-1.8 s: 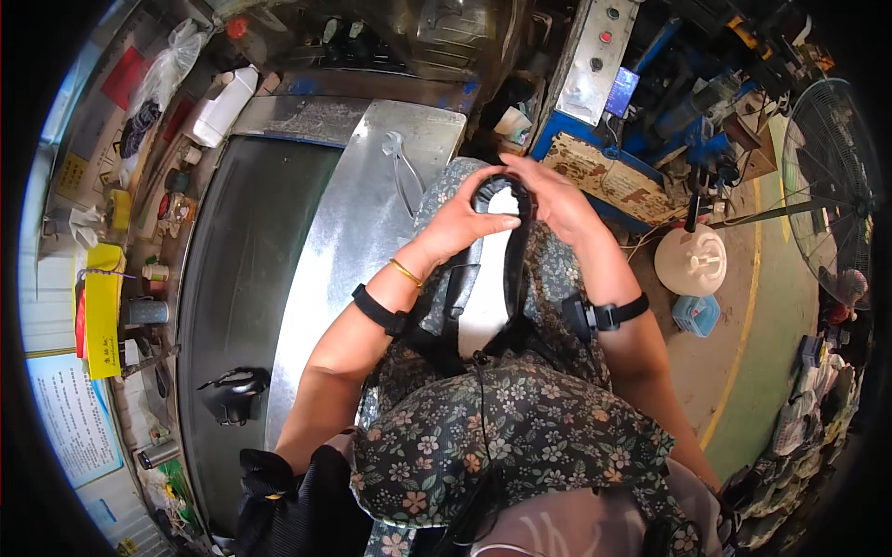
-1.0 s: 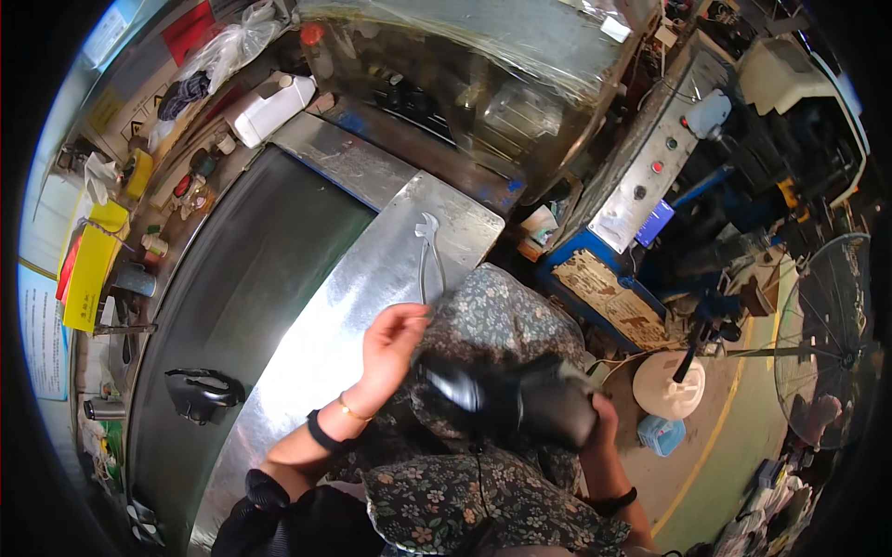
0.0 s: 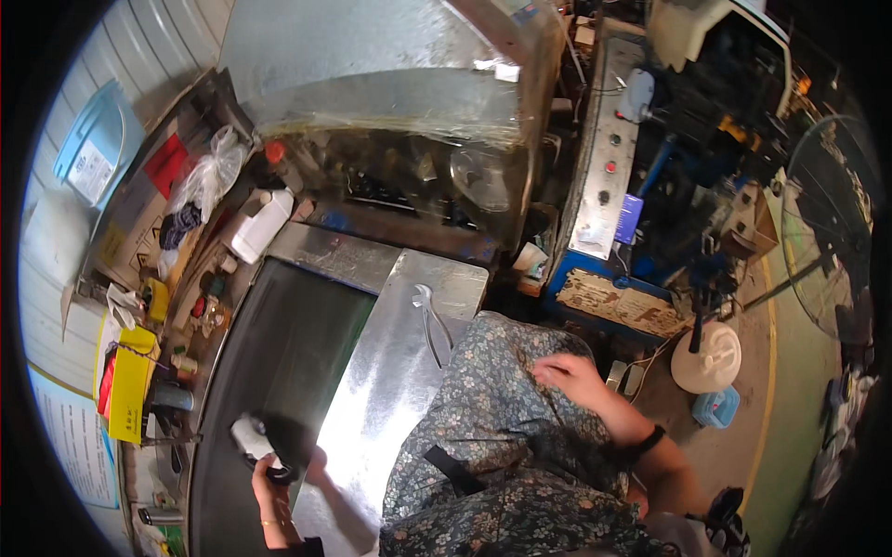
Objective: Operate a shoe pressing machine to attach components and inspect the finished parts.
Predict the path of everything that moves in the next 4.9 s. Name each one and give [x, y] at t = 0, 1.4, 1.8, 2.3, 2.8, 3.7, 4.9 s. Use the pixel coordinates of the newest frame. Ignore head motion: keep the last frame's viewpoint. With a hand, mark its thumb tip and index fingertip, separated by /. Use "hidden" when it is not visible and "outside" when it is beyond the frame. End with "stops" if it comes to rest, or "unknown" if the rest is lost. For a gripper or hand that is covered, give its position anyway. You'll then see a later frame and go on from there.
black leather shoe on a green last: [268, 446] [508, 407] [508, 421] [511, 423] [491, 408] [477, 427] [481, 423]
left hand: [265, 458]/[272, 450] [499, 354]/[485, 315] [502, 377]/[495, 348] [508, 372]/[501, 345] [454, 357]/[463, 359] [448, 313]/[486, 330] [483, 362]/[480, 329]
right hand: [541, 372]/[534, 365] [531, 396]/[524, 394] [523, 387]/[514, 392] [534, 416]/[536, 397] [492, 406]/[514, 359] [491, 417]/[506, 366] [490, 361]/[486, 322]

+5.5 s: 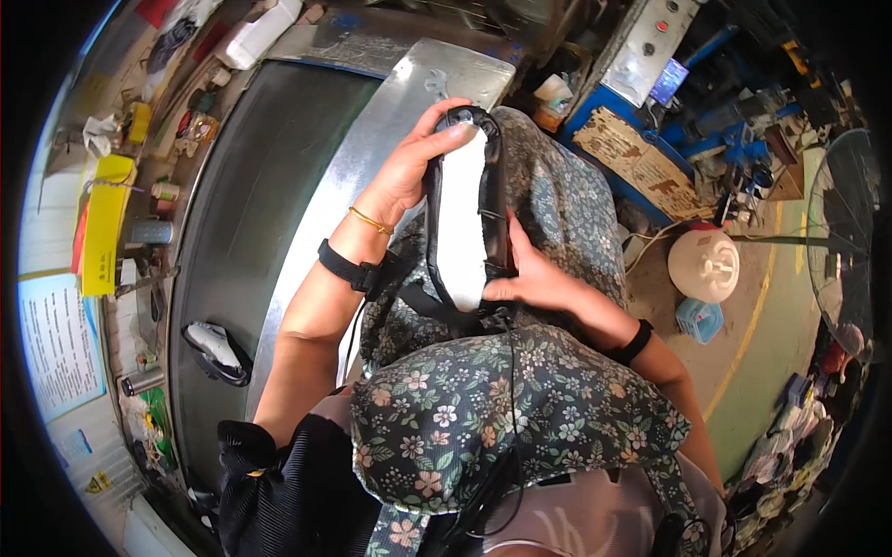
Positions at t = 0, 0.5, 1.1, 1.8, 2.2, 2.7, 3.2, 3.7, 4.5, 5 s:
black leather shoe on a green last: [466, 212] [360, 154] [386, 10] [420, 12] stops
black leather shoe on a green last: [217, 352] [217, 352] [217, 352] [217, 352] [217, 352] [208, 317] [231, 156] [598, 198] [558, 281] [531, 185]
left hand: [465, 125]/[472, 104] [310, 99]/[337, 85] [385, 8]/[358, 1] [464, 85]/[447, 60] [307, 202]/[279, 189] [244, 332]/[249, 341] [243, 253]/[258, 248] [525, 209]/[508, 115] [586, 231]/[579, 194] [503, 145]/[496, 103]
right hand: [484, 294]/[503, 204] [470, 197]/[427, 127] [461, 186]/[461, 176] [459, 180]/[464, 175] [467, 171]/[465, 167] [468, 173]/[463, 167] [436, 139]/[439, 127] [523, 175]/[529, 117] [572, 331]/[580, 269] [537, 207]/[536, 191]

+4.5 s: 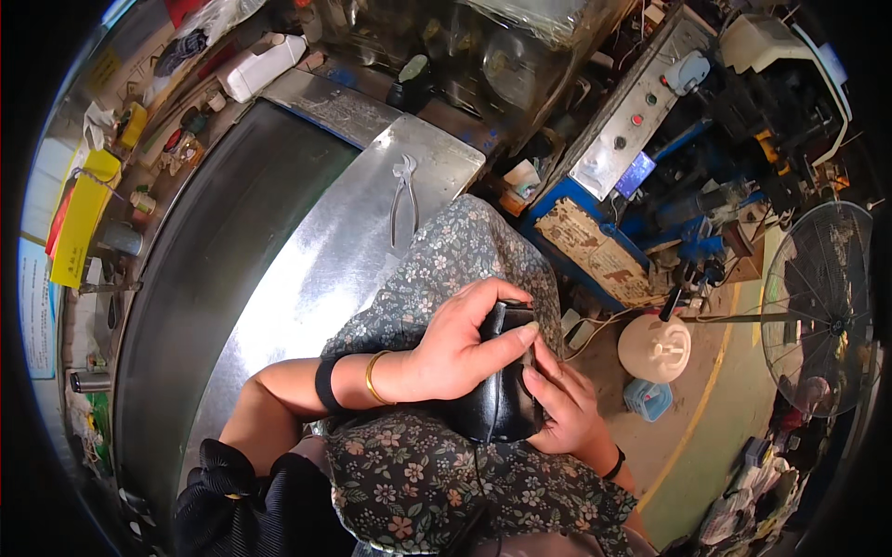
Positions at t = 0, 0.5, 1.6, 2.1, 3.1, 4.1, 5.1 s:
black leather shoe on a green last: [499, 373] [472, 292] [476, 306] [462, 283] [447, 297] [468, 305] [481, 130]
left hand: [527, 336]/[525, 300] [463, 241]/[463, 199] [477, 260]/[477, 222] [442, 220]/[435, 230] [461, 207]/[472, 207] [499, 288]/[492, 208] [391, 211]/[390, 194]
right hand: [508, 421]/[518, 367] [488, 299]/[490, 283] [496, 326]/[498, 309] [469, 282]/[489, 252] [505, 258]/[496, 238] [522, 250]/[507, 209] [490, 130]/[505, 119]

